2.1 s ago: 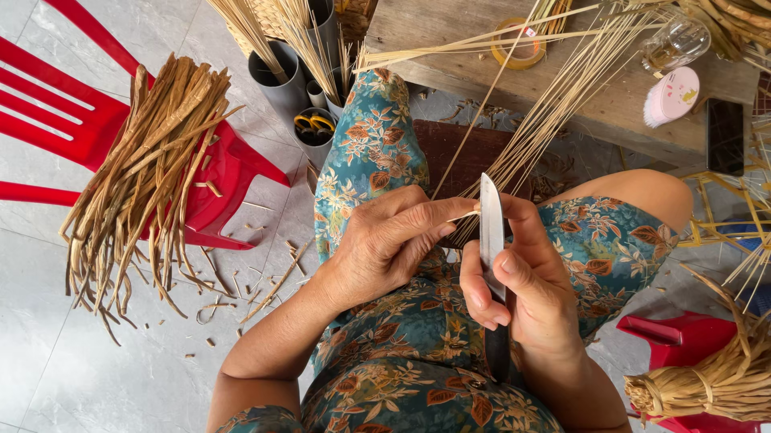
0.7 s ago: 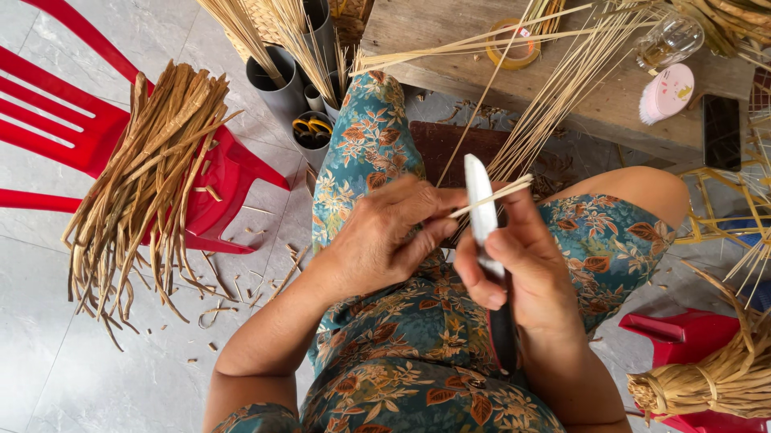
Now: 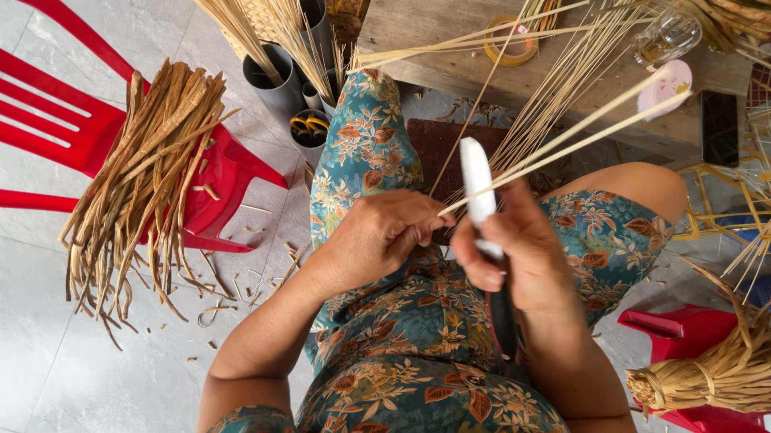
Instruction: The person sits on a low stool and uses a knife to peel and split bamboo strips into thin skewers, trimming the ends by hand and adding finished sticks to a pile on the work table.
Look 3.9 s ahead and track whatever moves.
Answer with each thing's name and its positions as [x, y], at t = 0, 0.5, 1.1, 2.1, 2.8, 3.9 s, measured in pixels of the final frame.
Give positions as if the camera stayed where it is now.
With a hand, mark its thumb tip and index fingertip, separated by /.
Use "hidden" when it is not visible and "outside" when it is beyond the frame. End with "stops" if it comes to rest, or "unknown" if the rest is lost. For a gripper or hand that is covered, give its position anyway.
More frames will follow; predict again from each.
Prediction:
knife with black and red handle: [492, 250] [468, 250] [486, 270] [469, 260] [433, 256] [443, 243]
long thin bamboo strip: [518, 174] [505, 188] [532, 148] [497, 164] [462, 124] [448, 110]
left hand: [432, 223]/[447, 219] [424, 216]/[442, 203] [510, 164]/[516, 159] [477, 185]/[476, 182] [469, 141]/[457, 137] [484, 78]/[460, 77]
right hand: [494, 218]/[480, 185] [470, 220]/[454, 191] [480, 211]/[462, 188] [448, 195]/[432, 190] [416, 214]/[399, 208] [428, 201]/[409, 193]

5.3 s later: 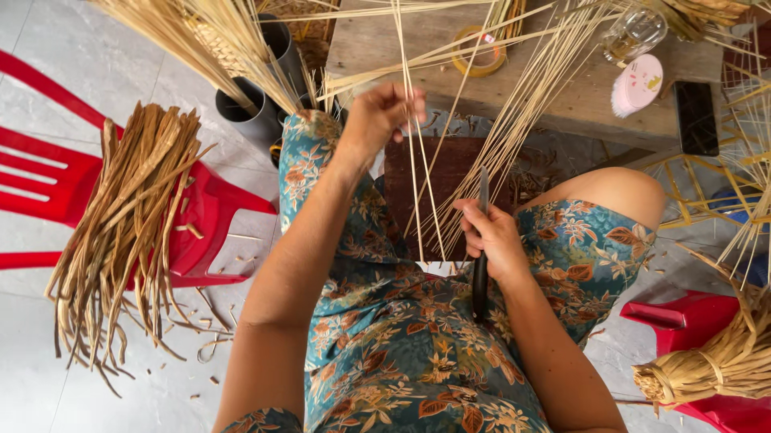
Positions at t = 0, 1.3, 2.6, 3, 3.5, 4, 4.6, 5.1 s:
knife with black and red handle: [482, 247] [435, 127] [346, 64] [362, 75] [326, 54] [320, 60] [365, 46] [370, 59]
long thin bamboo strip: [412, 126] [280, 101] [168, 94] [172, 77] [209, 64] [237, 72] [227, 80] [219, 85]
split-off thin bamboo strip: [426, 168] [421, 81] [343, 23] hidden hidden hidden hidden hidden
bundle of thin bamboo skewers: [181, 51] [181, 51] [181, 51] [181, 51] [181, 51] [170, 33] [146, 42] [128, 67]
left hand: [416, 102]/[422, 98] [284, 108]/[297, 102] [216, 125]/[224, 117] [196, 71]/[198, 74] [235, 43]/[225, 49] [245, 48]/[250, 57] [239, 57]/[241, 70] [236, 63]/[235, 70]
right hand: [468, 206]/[456, 207] [414, 96]/[411, 108] [332, 22]/[334, 32] [356, 30]/[357, 33] [313, 1]/[314, 7] [306, 14]/[301, 18] outside/[356, 1] [364, 20]/[357, 21]

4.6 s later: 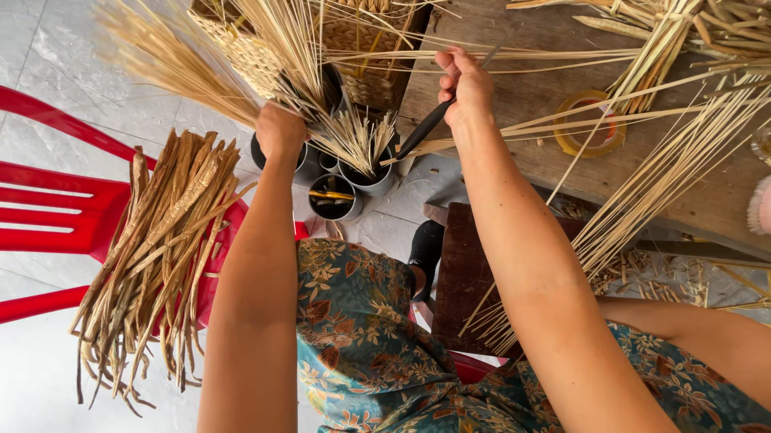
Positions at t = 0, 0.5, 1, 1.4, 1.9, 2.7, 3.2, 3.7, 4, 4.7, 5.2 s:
knife with black and red handle: [448, 101] [450, 114] [513, 234] [471, 386] [581, 406] outside outside outside outside outside outside
long thin bamboo strip: [277, 126] [268, 134] [121, 168] outside outside outside outside outside outside outside outside
bundle of thin bamboo skewers: [187, 70] [164, 107] [193, 114] stops
left hand: [294, 101]/[294, 114] [290, 110]/[287, 113] [139, 177]/[148, 159] outside outside outside outside outside outside outside outside
right hand: [457, 43]/[448, 45] [452, 67]/[442, 65] [496, 200]/[471, 194] [443, 388]/[411, 356] [523, 395]/[517, 357] [559, 432]/[556, 407] outside/[600, 414] outside outside outside outside

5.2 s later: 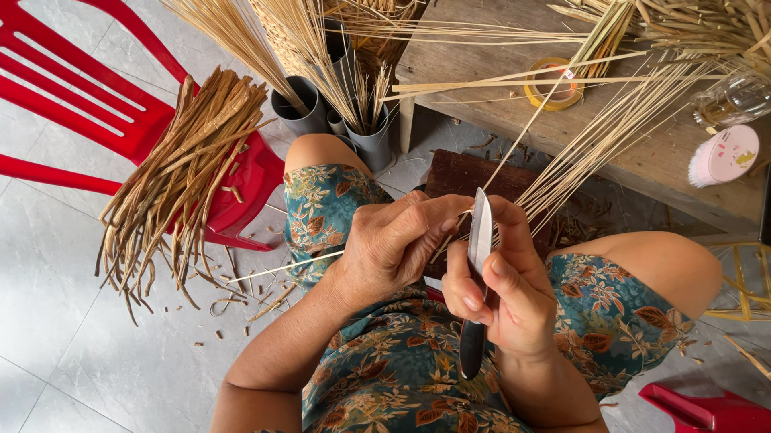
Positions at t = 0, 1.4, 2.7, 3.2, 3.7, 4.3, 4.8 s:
knife with black and red handle: [476, 281] [483, 279] [472, 281] [449, 259] [482, 252] [538, 231] [630, 219]
long thin bamboo strip: [343, 253] [356, 246] [426, 213] [474, 158] [517, 144] [526, 153] [540, 188]
left hand: [455, 223]/[460, 200] [459, 227]/[474, 195] [503, 185]/[490, 175] [571, 69]/[566, 37] [473, 166]/[476, 139] [451, 186]/[447, 170] [410, 258]/[411, 260]
right hand: [502, 260]/[480, 201] [510, 252]/[489, 198] [472, 232]/[449, 195] [451, 207]/[431, 183] [492, 199]/[473, 167] [568, 179]/[541, 160] [689, 166]/[664, 148]

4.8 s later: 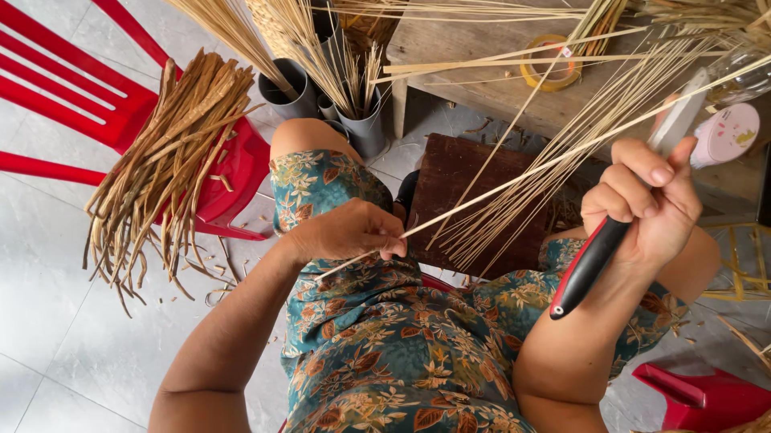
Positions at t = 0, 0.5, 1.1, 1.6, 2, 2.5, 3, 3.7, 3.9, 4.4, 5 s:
knife with black and red handle: [629, 202] [507, 210] [512, 208] [468, 229] [446, 266] [442, 269] [444, 275] [442, 278] [441, 279] [450, 272] [457, 267]
long thin bamboo strip: [536, 171] [316, 101] [318, 243] [336, 258] [332, 259] [332, 259] [333, 263] [336, 265] [337, 266] [375, 238] [386, 220]
left hand: [403, 246]/[405, 247] [316, 103]/[333, 92] [403, 255]/[425, 241] [419, 217]/[422, 192] [417, 212]/[429, 188] [419, 219]/[431, 196] [421, 219]/[430, 197] [426, 222]/[429, 194] [426, 225]/[426, 195] [419, 221]/[426, 200] [413, 215]/[421, 198]
right hand: [692, 145]/[667, 126] [488, 190]/[470, 174] [492, 180]/[484, 181] [498, 202]/[451, 166] [465, 226]/[439, 182] [459, 230]/[435, 190] [457, 237]/[441, 197] [454, 241]/[437, 199] [455, 240]/[437, 199] [461, 227]/[442, 190] [464, 221]/[442, 184]

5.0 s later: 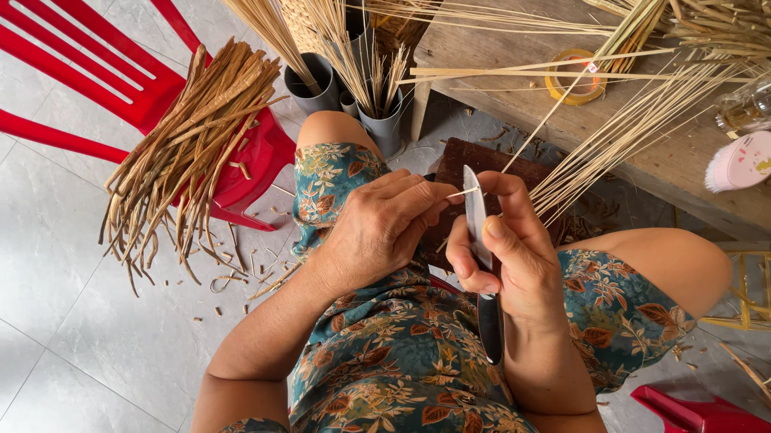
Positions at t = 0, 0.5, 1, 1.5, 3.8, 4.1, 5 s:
knife with black and red handle: [483, 265] [471, 270] [409, 272] [460, 255] [736, 238] [727, 240] [706, 234]
long thin bamboo strip: [416, 214] [429, 194] [448, 131] [488, 128] hidden hidden [528, 22]
left hand: [442, 211]/[452, 195] [470, 194]/[461, 168] [559, 50]/[530, 43] [479, 147]/[474, 145] unknown
right hand: [494, 220]/[473, 183] [474, 211]/[455, 186] [390, 226]/[379, 220] [443, 193]/[425, 183] outside outside/[760, 198] [758, 199]/[732, 192]

